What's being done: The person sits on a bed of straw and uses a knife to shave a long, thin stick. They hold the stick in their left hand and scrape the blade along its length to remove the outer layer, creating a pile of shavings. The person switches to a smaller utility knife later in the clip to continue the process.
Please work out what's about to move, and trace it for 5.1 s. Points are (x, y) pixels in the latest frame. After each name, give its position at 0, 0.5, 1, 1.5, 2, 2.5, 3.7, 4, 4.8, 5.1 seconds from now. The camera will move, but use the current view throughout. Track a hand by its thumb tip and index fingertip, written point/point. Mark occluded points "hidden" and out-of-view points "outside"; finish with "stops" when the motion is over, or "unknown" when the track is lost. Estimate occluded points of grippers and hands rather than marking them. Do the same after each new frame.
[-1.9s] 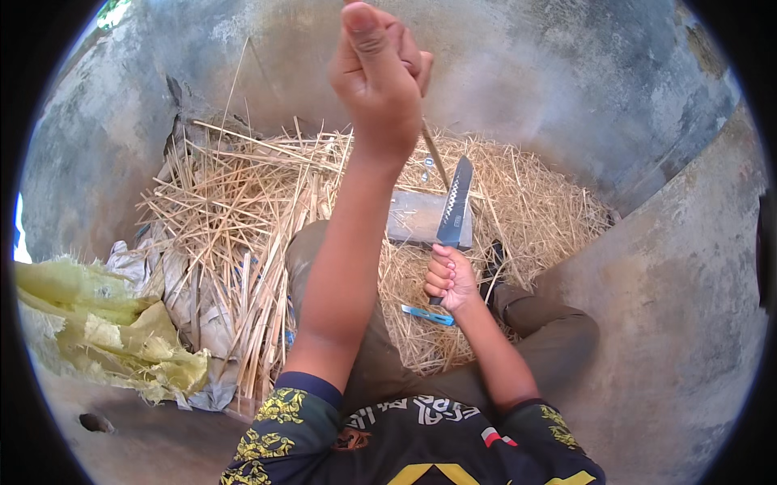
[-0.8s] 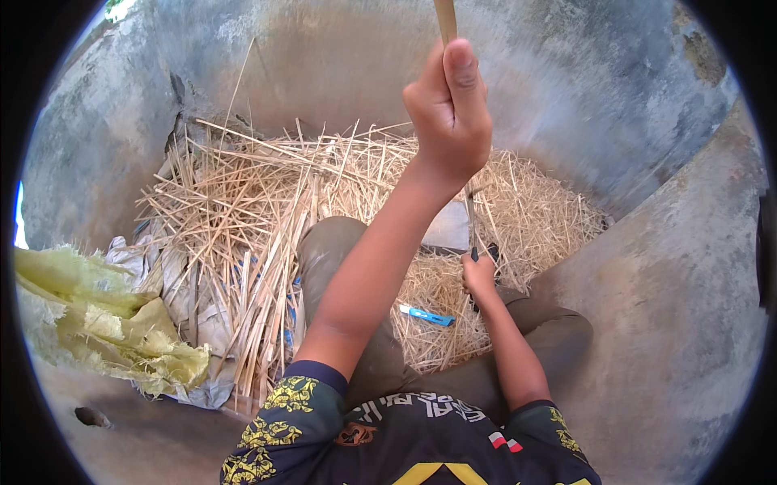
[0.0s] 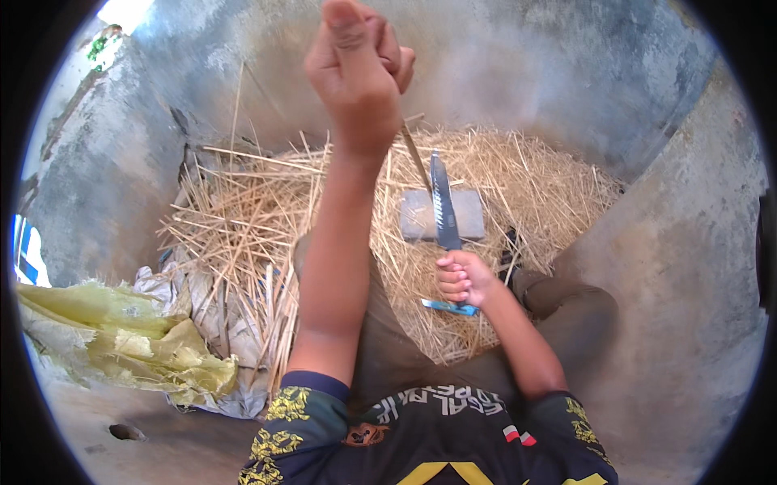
long thin bamboo stick: (412, 148) (425, 150) (416, 140) (430, 98) (424, 126) (430, 141) (404, 130) (409, 186) (425, 121) (410, 123)
large black knife: (444, 216) (511, 191) (445, 226) (439, 200) (605, 97) (446, 225) (601, 101) (451, 226) (439, 220) (438, 208)
left hand: (337, 8)/(376, 53) outside/(440, 8) outside/(425, 6) outside outside outside outside outside outside outside
right hand: (442, 262)/(464, 267) (509, 202)/(510, 198) (433, 251)/(443, 256) (418, 227)/(433, 244) (568, 98)/(564, 140) (437, 239)/(442, 254) (572, 94)/(565, 133) (448, 249)/(452, 256) (445, 225)/(436, 245) (442, 210)/(447, 222)

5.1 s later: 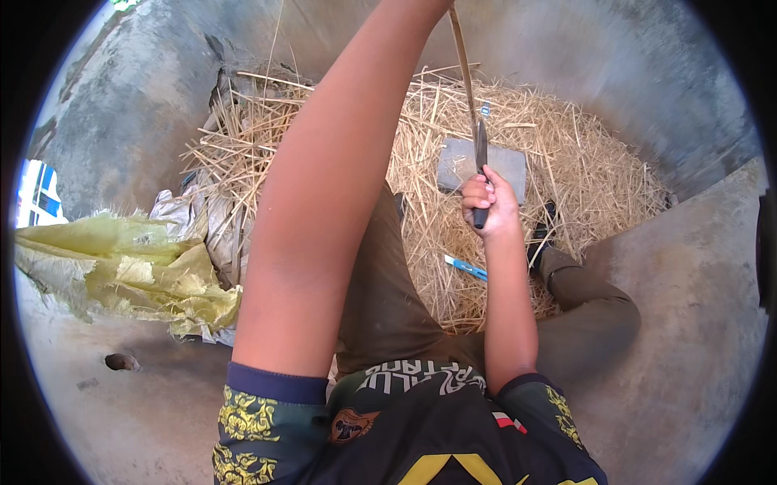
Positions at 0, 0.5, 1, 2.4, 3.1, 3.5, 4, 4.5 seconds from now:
long thin bamboo stick: (464, 58) (464, 74) (463, 70) (437, 84) (459, 57) (456, 59) (457, 86) (452, 100)
large black knife: (481, 161) (674, 97) (488, 189) (581, 35) (474, 183) (475, 171) (548, 20) (483, 195)
right hand: (485, 164)/(489, 178) (641, 89)/(610, 110) (489, 203)/(491, 218) (584, 70)/(554, 108) (468, 200)/(465, 217) (483, 179)/(481, 196) (550, 44)/(540, 89) (486, 214)/(491, 233)

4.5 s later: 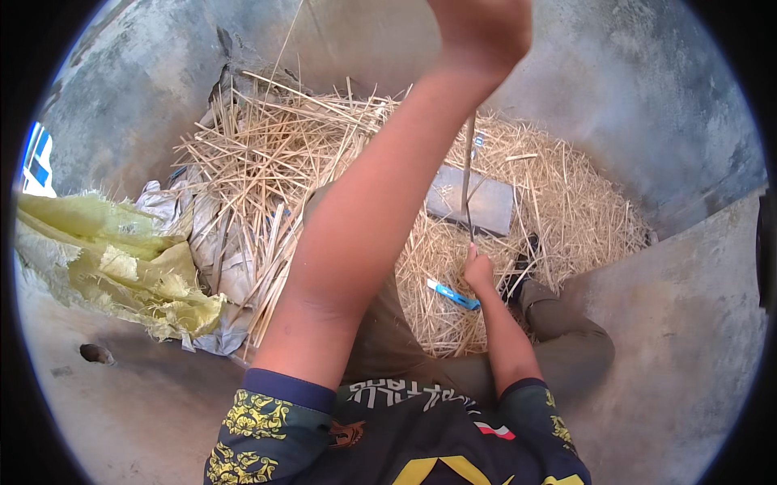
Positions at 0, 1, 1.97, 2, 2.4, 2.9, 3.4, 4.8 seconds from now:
long thin bamboo stick: (470, 139) (476, 96) (441, 84) (429, 83) (408, 95) (399, 105) (409, 104) (520, 109)
large black knife: (470, 226) (611, 131) (478, 212) (480, 217) (466, 230) (505, 266) (573, 156) (554, 181)
left hand: outside outside outside/(359, 1) outside/(344, 3) outside/(317, 19) outside/(314, 6) outside/(328, 3) outside
right hand: (471, 244)/(474, 263) (598, 165)/(567, 188) (480, 222)/(480, 241) (483, 223)/(484, 242) (476, 250)/(490, 261) (524, 280)/(527, 281) (574, 201)/(561, 219) (537, 215)/(518, 226)

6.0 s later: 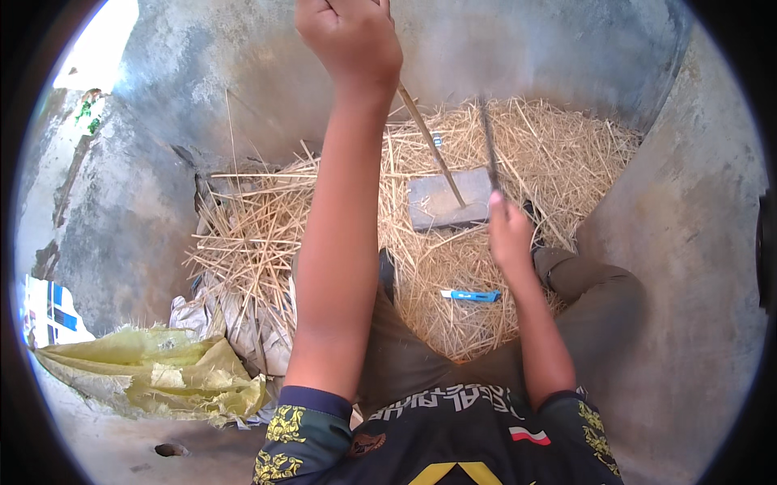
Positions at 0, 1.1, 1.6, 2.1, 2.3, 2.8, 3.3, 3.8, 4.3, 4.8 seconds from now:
long thin bamboo stick: (419, 121) (419, 143) (378, 135) (375, 146) (362, 137) (349, 147) (346, 162) (339, 195) (318, 173) (311, 167)
large black knife: (492, 164) (489, 174) (547, 151) (446, 221) (489, 154) (504, 130) (440, 193) (456, 214) (516, 92) (437, 193)
left hand: outside outside (234, 23)/(289, 45) (221, 51)/(283, 75) (197, 73)/(267, 79) (181, 107)/(255, 107) (185, 117)/(261, 120) (201, 142)/(293, 144) (179, 131)/(251, 129) (175, 131)/(242, 125)
right hand: (496, 198)/(491, 224) (501, 204)/(497, 235) (523, 210)/(497, 234) (469, 230)/(466, 256) (490, 210)/(479, 241) (525, 184)/(500, 230) (463, 219)/(465, 253) (459, 232)/(472, 243) (515, 145)/(497, 190) (455, 208)/(462, 242)

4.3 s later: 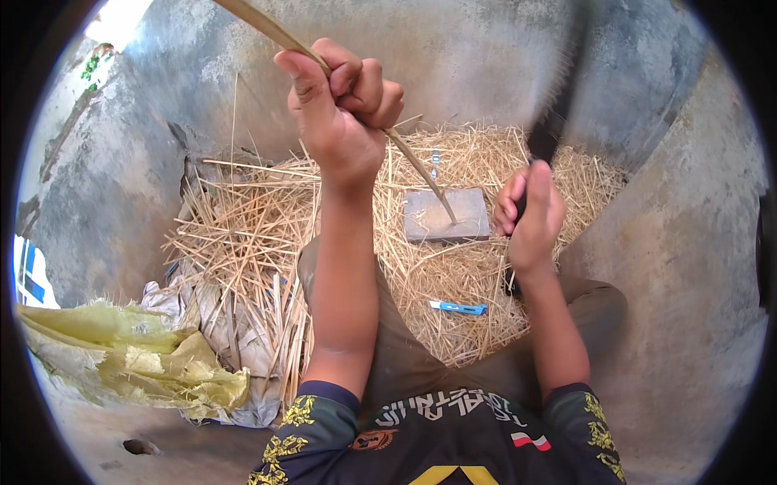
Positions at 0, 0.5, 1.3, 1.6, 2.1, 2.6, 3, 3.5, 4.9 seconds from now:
long thin bamboo stick: (403, 148) (386, 143) (371, 135) (387, 141) (365, 130) (355, 131) (379, 131) (391, 125) (409, 136)
large black knife: (550, 121) (450, 202) (455, 203) (489, 188) (447, 146) (457, 216) (490, 129) (471, 203) (482, 170)
left hand: (272, 64)/(339, 91) (253, 67)/(319, 87) (247, 61)/(306, 80) (271, 44)/(336, 72) (243, 60)/(299, 77) (225, 75)/(284, 85) (237, 54)/(302, 68) (249, 48)/(316, 66) (281, 31)/(330, 58)
right hand: (543, 164)/(520, 201) (466, 219)/(468, 251) (469, 219)/(473, 246) (476, 212)/(474, 229) (465, 172)/(474, 201) (468, 234)/(468, 257) (490, 165)/(476, 192) (480, 218)/(479, 243) (494, 203)/(490, 232)

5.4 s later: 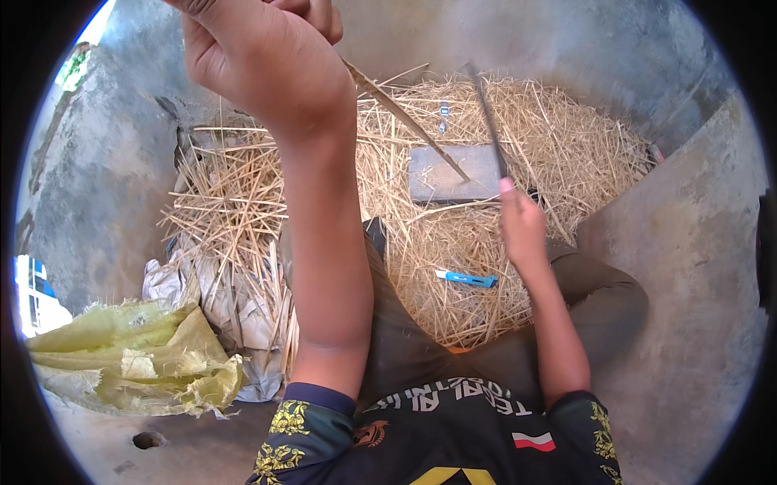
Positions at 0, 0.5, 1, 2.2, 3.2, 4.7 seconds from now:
long thin bamboo stick: (382, 98) (388, 97) (375, 87) (366, 105) (363, 90) (425, 86)
large black knife: (494, 139) (476, 155) (498, 189) (517, 129) (506, 152) (463, 166)
left hand: outside/(262, 3) outside/(263, 1) outside (123, 25)/(223, 13) (131, 22)/(226, 12) unknown
right hand: (506, 184)/(504, 217) (485, 188)/(486, 214) (502, 211)/(499, 233) (504, 178)/(486, 188) (491, 196)/(486, 199) (472, 202)/(473, 227)

